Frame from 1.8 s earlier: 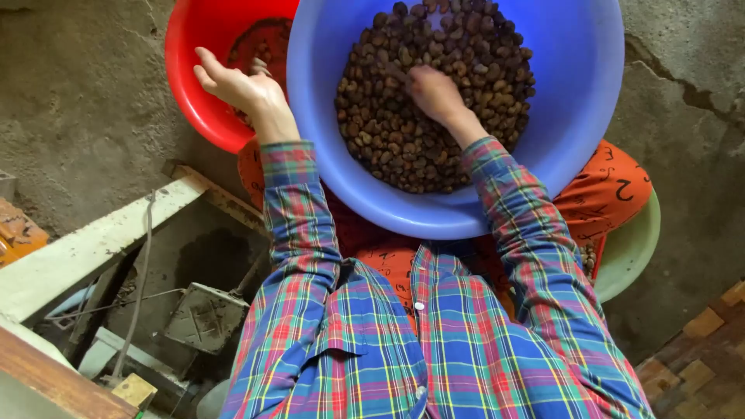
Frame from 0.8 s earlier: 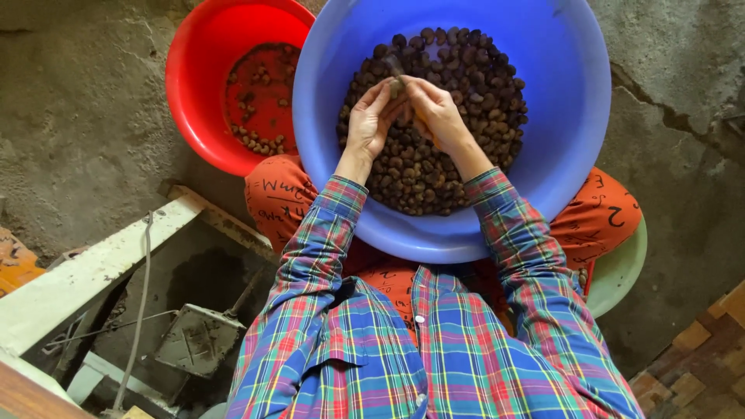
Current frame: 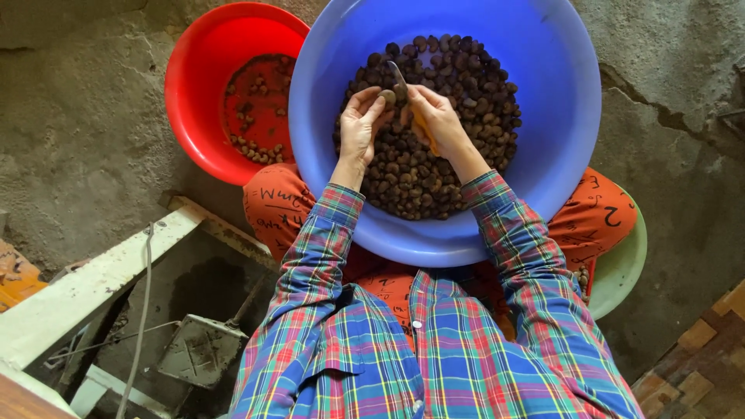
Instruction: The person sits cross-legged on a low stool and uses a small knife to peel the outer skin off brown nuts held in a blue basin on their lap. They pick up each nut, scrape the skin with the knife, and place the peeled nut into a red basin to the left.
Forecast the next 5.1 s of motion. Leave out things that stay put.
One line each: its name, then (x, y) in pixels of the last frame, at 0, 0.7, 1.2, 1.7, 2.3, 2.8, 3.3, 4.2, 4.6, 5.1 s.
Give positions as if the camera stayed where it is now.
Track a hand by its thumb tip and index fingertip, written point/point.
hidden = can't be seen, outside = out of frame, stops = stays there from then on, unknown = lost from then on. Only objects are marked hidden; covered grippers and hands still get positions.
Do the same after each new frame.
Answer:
small knife with orange handle: (413, 107) (406, 112) (410, 110) (400, 118) (425, 114) (444, 85) (432, 104) (410, 110) (414, 105) (403, 112)
brown nut: hidden hidden hidden hidden hidden hidden (417, 81) (394, 97) (387, 95) (381, 92)
left hand: (383, 100)/(377, 88) (374, 96)/(370, 82) (376, 98)/(383, 81) (369, 97)/(376, 79) (218, 91)/(232, 73) (250, 72)/(269, 87) (380, 108)/(383, 103) (383, 105)/(383, 91) (381, 103)/(379, 89) (371, 92)/(379, 87)
right hand: (415, 89)/(401, 81) (407, 95)/(394, 84) (412, 90)/(394, 84) (397, 102)/(383, 82) (433, 115)/(429, 108) (444, 98)/(450, 55) (431, 89)/(413, 80) (414, 100)/(399, 93) (420, 93)/(404, 88) (407, 100)/(395, 78)

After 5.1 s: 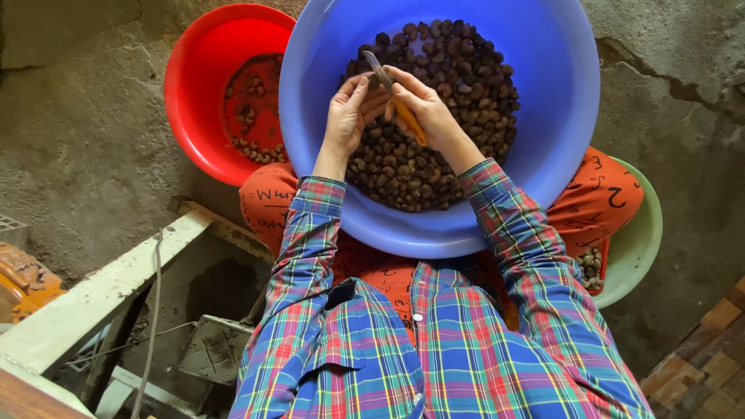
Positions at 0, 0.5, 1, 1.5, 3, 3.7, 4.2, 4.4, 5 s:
small knife with orange handle: (396, 99) (397, 95) (403, 88) (397, 98) (396, 96) (430, 63) (452, 58) (437, 60) (401, 92)
brown nut: (372, 80) (383, 85) (379, 84) (380, 84) (381, 84) (179, 41) hidden hidden hidden
left hand: (362, 81)/(371, 76) (374, 90)/(379, 84) (364, 85)/(374, 84) (371, 87)/(377, 82) (371, 84)/(377, 81) (182, 51)/(175, 46) (355, 95)/(365, 91) (363, 122)/(370, 114) (374, 88)/(380, 75)
right hand: (398, 86)/(386, 66) (400, 79)/(382, 71) (410, 74)/(392, 76) (400, 81)/(382, 73) (402, 78)/(382, 71) (443, 40)/(421, 29) (435, 45)/(429, 59) (425, 72)/(420, 46) (407, 82)/(390, 71)

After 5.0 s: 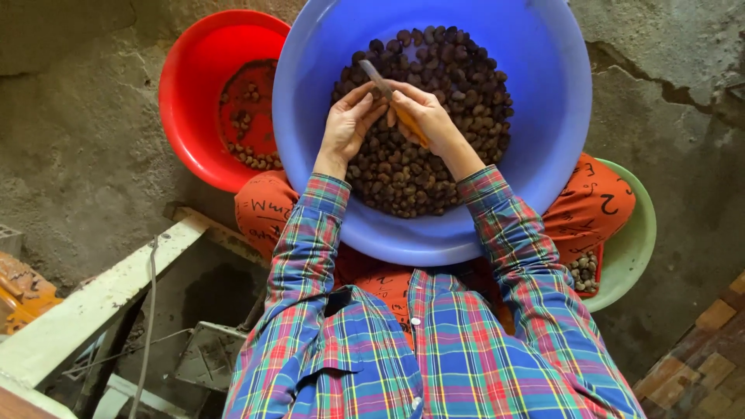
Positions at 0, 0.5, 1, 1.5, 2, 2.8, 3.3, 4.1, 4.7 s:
small knife with orange handle: (393, 102) (397, 104) (396, 100) (393, 102) (381, 109) (415, 88) (415, 115) (429, 94) (446, 70)
brown nut: (378, 94) (374, 92) (378, 95) (376, 94) (368, 98) (413, 75) (409, 96) hidden hidden
left hand: (366, 97)/(372, 85) (369, 99)/(368, 82) (368, 102)/(370, 85) (367, 99)/(368, 86) (359, 94)/(359, 84) (420, 78)/(423, 61) (413, 102)/(413, 89) (331, 95)/(333, 89) (386, 153)/(396, 144)
right hand: (399, 92)/(382, 81) (403, 94)/(389, 77) (401, 90)/(387, 82) (399, 93)/(386, 80) (380, 98)/(370, 97) (418, 79)/(406, 75) (414, 107)/(400, 98) (431, 76)/(418, 70) (435, 72)/(425, 54)

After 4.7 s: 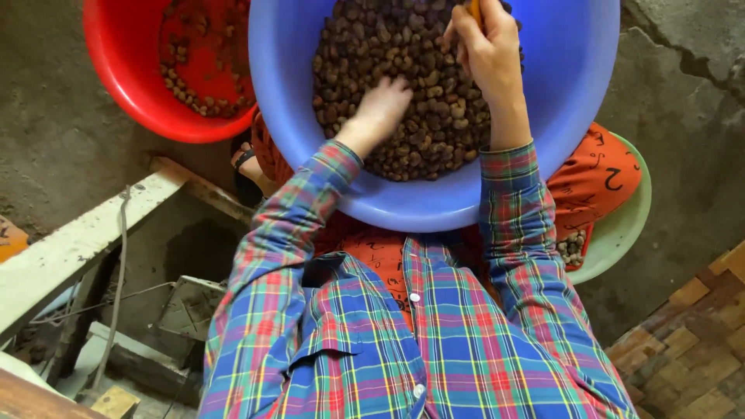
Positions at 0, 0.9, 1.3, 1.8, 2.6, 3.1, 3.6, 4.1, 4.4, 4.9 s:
small knife with orange handle: (475, 9) (408, 53) (419, 58) (415, 51) (417, 51) (419, 47) (404, 48) (400, 53) (406, 44) (385, 45)
brown nut: hidden (403, 33) (408, 42) (403, 41) (398, 36) (402, 38) (386, 34) (381, 36) (378, 36) (372, 32)
left hand: (390, 108)/(401, 99) (390, 43)/(396, 34) (398, 51)/(400, 43) (392, 47)/(394, 37) (397, 47)/(391, 24) (395, 44)/(392, 27) (380, 39)/(376, 23) (374, 38)/(370, 25) (373, 39)/(367, 25) (365, 35)/(359, 21)
right hand: (462, 11)/outside (413, 52)/(414, 17) (419, 52)/(415, 19) (419, 48)/(408, 30) (423, 39)/(410, 27) (424, 33)/(412, 23) (405, 31)/(392, 19) (402, 37)/(395, 18) (410, 26)/(397, 15) (388, 32)/(376, 20)

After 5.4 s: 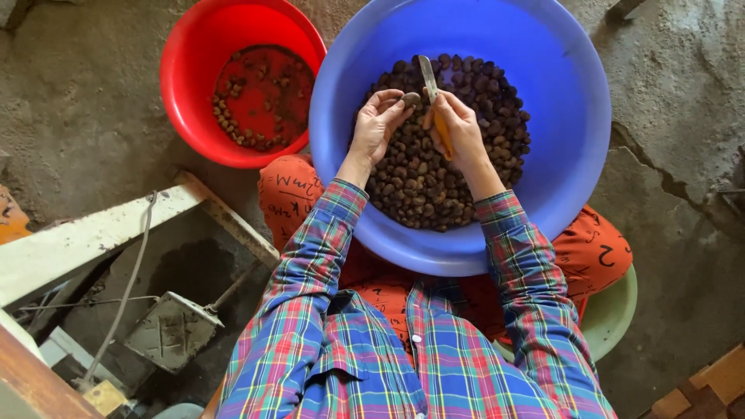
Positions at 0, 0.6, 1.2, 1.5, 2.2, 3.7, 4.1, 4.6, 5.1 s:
small knife with orange handle: (436, 107) (426, 109) (415, 110) (457, 88) (472, 90) (440, 108) (435, 111) (429, 117) (489, 80)
left hand: (402, 102)/(399, 91) (409, 104)/(403, 92) (405, 110)/(385, 74) (285, 47)/(277, 17) (413, 109)/(419, 107) (413, 100)/(409, 85) (407, 99)/(408, 88) (407, 99)/(413, 92) (398, 90)/(412, 86)
right hand: (441, 96)/(428, 86) (435, 104)/(424, 89) (421, 109)/(413, 91) (468, 74)/(461, 51) (482, 78)/(461, 73) (446, 99)/(432, 96) (444, 101)/(428, 92) (434, 107)/(425, 94) (481, 75)/(475, 98)

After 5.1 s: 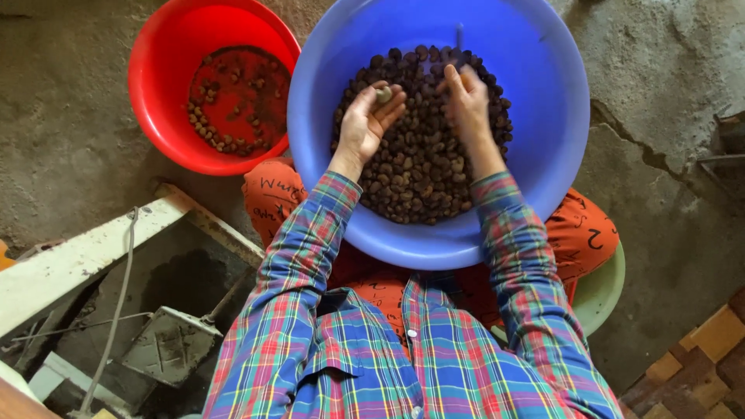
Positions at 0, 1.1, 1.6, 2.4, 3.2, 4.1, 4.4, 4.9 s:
small knife with orange handle: (459, 72) (408, 105) (410, 104) (411, 114) (411, 102) (406, 107) (399, 110) (411, 97)
brown nut: (383, 94) (397, 98) (393, 96) (390, 102) (388, 87) (392, 92) (392, 94) (400, 92)
left hand: (369, 90)/(383, 85) (391, 100)/(391, 92) (383, 98)/(388, 89) (383, 99)/(386, 91) (384, 88)/(391, 85) (383, 95)/(387, 92) stops
right hand: (450, 68)/(447, 91) (415, 96)/(403, 86) (417, 95)/(404, 86) (414, 104)/(403, 87) (419, 92)/(407, 74) (413, 95)/(400, 84) (407, 103)/(398, 85) (422, 92)/(406, 87)

